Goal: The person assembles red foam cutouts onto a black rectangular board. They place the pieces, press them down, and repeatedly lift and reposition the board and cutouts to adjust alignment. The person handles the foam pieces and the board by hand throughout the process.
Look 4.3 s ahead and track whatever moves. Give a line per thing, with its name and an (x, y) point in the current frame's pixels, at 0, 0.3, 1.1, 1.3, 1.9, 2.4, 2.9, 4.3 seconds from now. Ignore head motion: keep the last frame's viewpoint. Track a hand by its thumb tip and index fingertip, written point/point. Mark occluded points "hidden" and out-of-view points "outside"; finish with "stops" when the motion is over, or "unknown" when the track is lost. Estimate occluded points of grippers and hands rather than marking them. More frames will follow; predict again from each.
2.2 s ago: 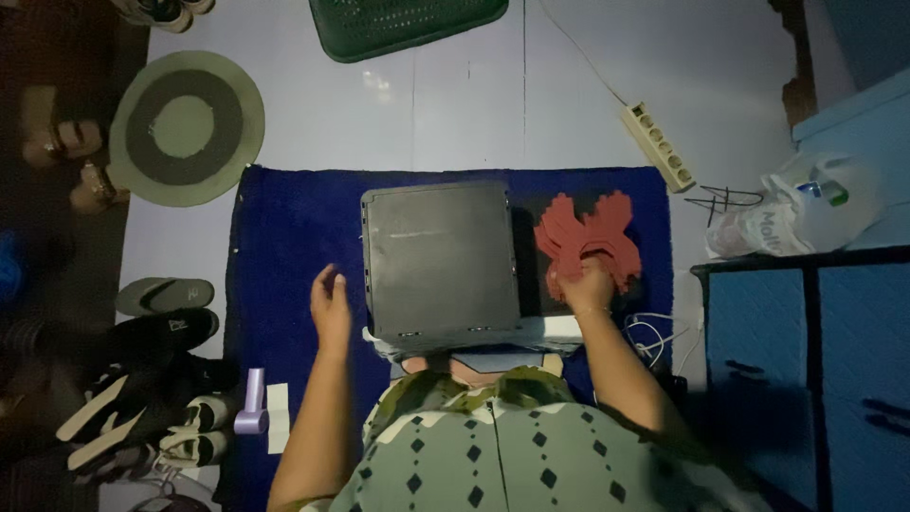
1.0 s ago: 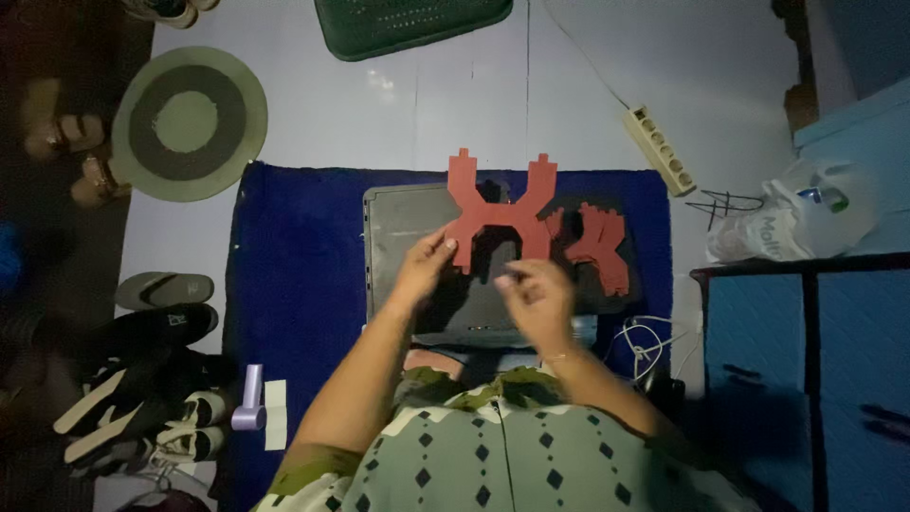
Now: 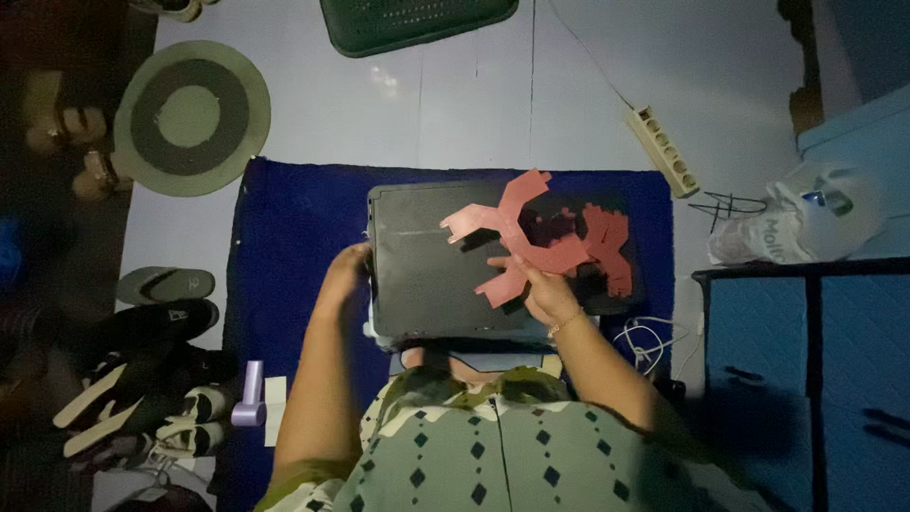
black rectangular board: (445, 259) (466, 267) (496, 261) (499, 259) (502, 261) (504, 258) (506, 262) (510, 254)
red X-shaped cutout: (512, 239) (501, 233) (499, 228) (496, 226) (504, 224) stops
left hand: (363, 243)/(376, 247) (401, 249)/(408, 245) (436, 243)/(434, 232) (440, 241)/(443, 230) (446, 240)/(447, 230) (449, 240)/(451, 229) (450, 240)/(452, 230) (461, 259)/(458, 214)
right hand: (519, 255)/(503, 243) (504, 254)/(482, 266) (489, 256)/(476, 263) (485, 256)/(477, 259) (490, 253)/(484, 240) (495, 250)/(487, 236) (495, 251)/(487, 237) (477, 265)/(481, 257)

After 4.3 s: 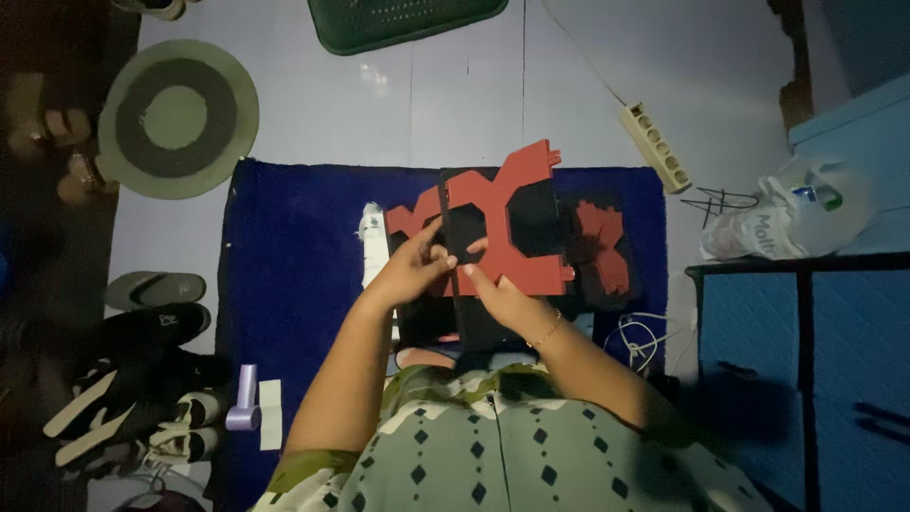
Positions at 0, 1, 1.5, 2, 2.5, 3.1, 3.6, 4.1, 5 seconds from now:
black rectangular board: (503, 256) (493, 261) (491, 268) (488, 269) (468, 264) (449, 258) (440, 262) (437, 256) (438, 254)
red X-shaped cutout: (498, 225) (484, 230) (488, 235) (471, 239) (398, 234) (360, 227) (344, 242) (342, 232) (346, 228)
left hand: (454, 263)/(450, 216) (448, 252)/(401, 198) (448, 247)/(418, 195) (445, 250)/(419, 201) (393, 241)/(382, 196) (376, 222)/(378, 222) (360, 299)/(351, 292) (360, 293)/(346, 285) (419, 340)/(435, 335)
right hand: (470, 268)/(474, 260) (455, 229)/(452, 174) (449, 223)/(445, 194) (435, 227)/(431, 195) (521, 231)/(547, 189) (510, 255)/(525, 236) (498, 259)/(505, 246) (502, 255)/(510, 240) (555, 273)/(572, 271)

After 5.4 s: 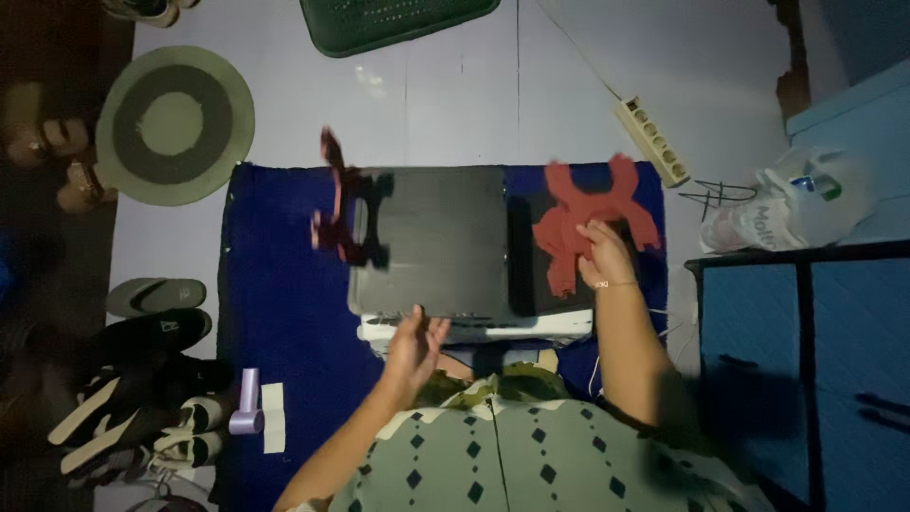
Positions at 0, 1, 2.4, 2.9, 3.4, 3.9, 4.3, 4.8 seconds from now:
black rectangular board: (429, 242) (444, 216) (454, 217) (453, 217) (451, 212) (441, 208) (434, 205) (433, 203)
red X-shaped cutout: (338, 199) (429, 118) (420, 142) (420, 142) (429, 126) (395, 119) (392, 113) (392, 111)
red X-shaped cutout: (601, 209) (470, 177) (496, 186) (518, 210) (514, 207) (459, 183) (434, 188) (431, 186)
left hand: (414, 307)/(425, 315) (438, 254)/(451, 256) (465, 256)/(474, 240) (472, 260)/(482, 264) (465, 253)/(473, 253) (433, 235)/(444, 245) (450, 267)/(425, 240) (454, 264)/(429, 250)
right hand: (582, 227)/(581, 220) (426, 195)/(431, 187) (458, 221)/(452, 224) (459, 229)/(463, 236) (459, 237)/(465, 228) (521, 238)/(528, 210) (477, 235)/(479, 225) (476, 234)/(478, 229)

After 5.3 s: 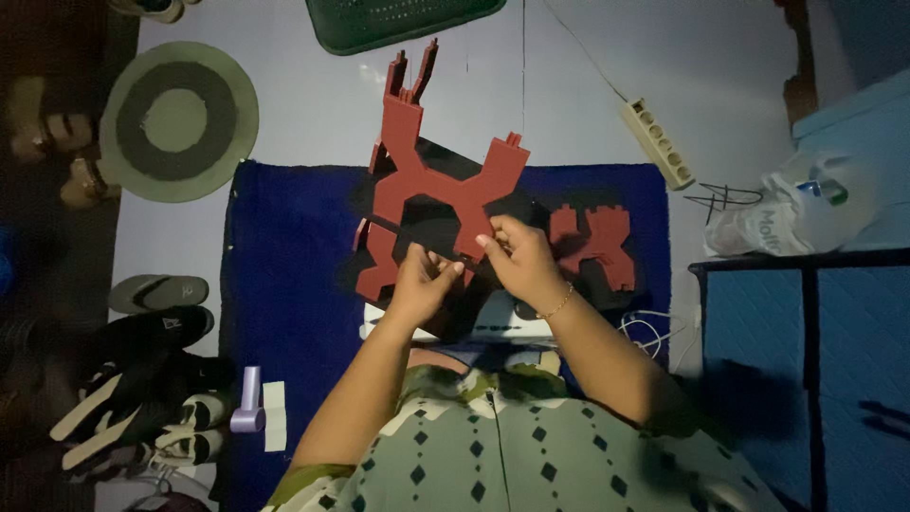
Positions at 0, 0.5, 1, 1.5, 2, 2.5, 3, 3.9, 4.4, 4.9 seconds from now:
black rectangular board: (439, 203) (436, 203) (436, 209) (434, 220) (432, 220) (436, 236) stops
red X-shaped cutout: (398, 108) (392, 108) (387, 114) (383, 125) (339, 158) (341, 212) stops
red X-shaped cutout: (442, 186) (436, 192) (436, 198) (429, 215) (422, 261) (440, 313) (440, 317) (431, 329) stops
left hand: (459, 262)/(433, 261) (459, 265)/(438, 259) (461, 267)/(436, 267) (460, 276)/(441, 265) (454, 317)/(445, 297) (403, 319)/(408, 313) (397, 324)/(412, 317) (392, 336)/(401, 314) (329, 307)/(327, 296) (331, 285)/(318, 268)
right hand: (480, 239)/(481, 232) (479, 245)/(483, 236) (480, 249)/(484, 242) (473, 263)/(477, 252) (478, 273)/(488, 274) (502, 323)/(479, 307) (491, 320)/(481, 308) (522, 297)/(513, 286) (548, 277)/(571, 264) (552, 269)/(562, 277)

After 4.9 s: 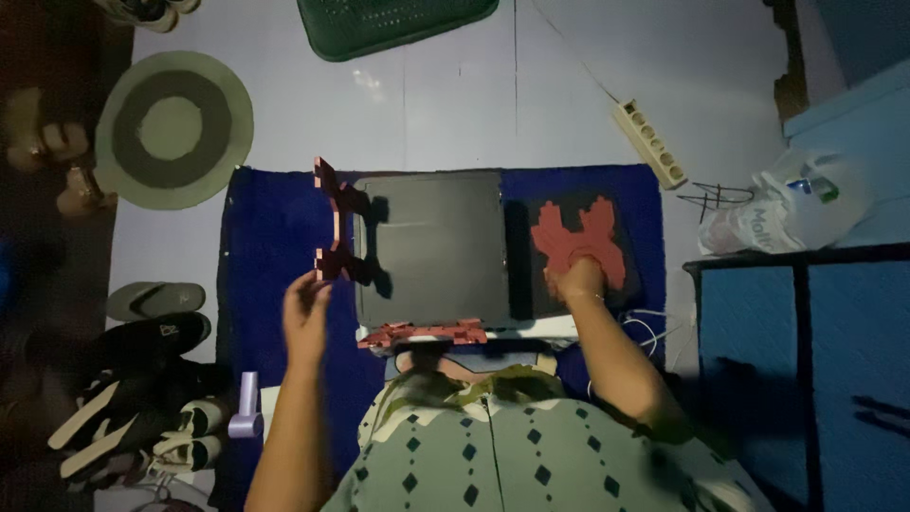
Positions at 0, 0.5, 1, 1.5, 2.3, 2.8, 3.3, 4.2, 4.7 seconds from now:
red X-shaped cutout: (577, 243) (591, 220) (577, 208) (543, 222) (506, 220) (521, 222) (514, 221) (534, 222) (503, 221)
left hand: (327, 290)/(314, 274) (377, 296)/(359, 269) (378, 301)/(362, 276) (379, 306)/(364, 276) (442, 304)/(460, 265) (475, 308)/(492, 257) stops
right hand: (547, 272)/(557, 281) (571, 260)/(578, 248) (544, 251)/(547, 252) (518, 256)/(525, 250) (508, 259)/(509, 253) (512, 260)/(523, 248) (510, 258)/(518, 252) (523, 262)/(525, 248) (503, 256)/(507, 253)

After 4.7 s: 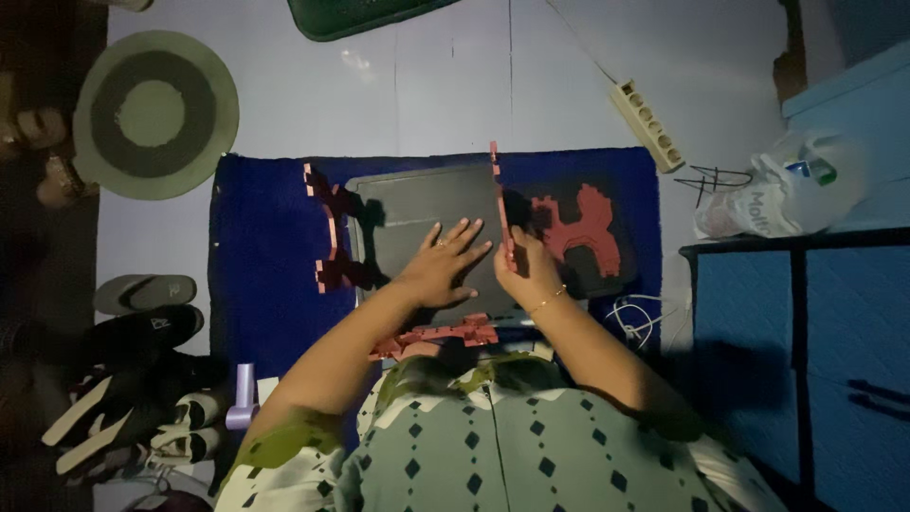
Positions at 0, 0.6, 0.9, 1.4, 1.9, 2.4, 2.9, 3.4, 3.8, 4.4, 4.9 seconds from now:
left hand: (471, 298)/(489, 244) (472, 300)/(489, 245) (473, 299)/(491, 244) (471, 295)/(489, 242) (472, 296)/(489, 243) (473, 296)/(490, 241) (471, 298)/(489, 242) (473, 299)/(490, 244) (472, 298)/(491, 242) (474, 297)/(490, 242) (405, 327)/(419, 307)
right hand: (502, 244)/(506, 241) (509, 282)/(521, 251) (533, 208)/(534, 168) (502, 194)/(501, 176) (497, 188)/(492, 171) (537, 236)/(527, 206) (500, 271)/(522, 247) (502, 273)/(512, 245) (505, 250)/(519, 239) (504, 242)/(505, 249) (538, 267)/(525, 243)

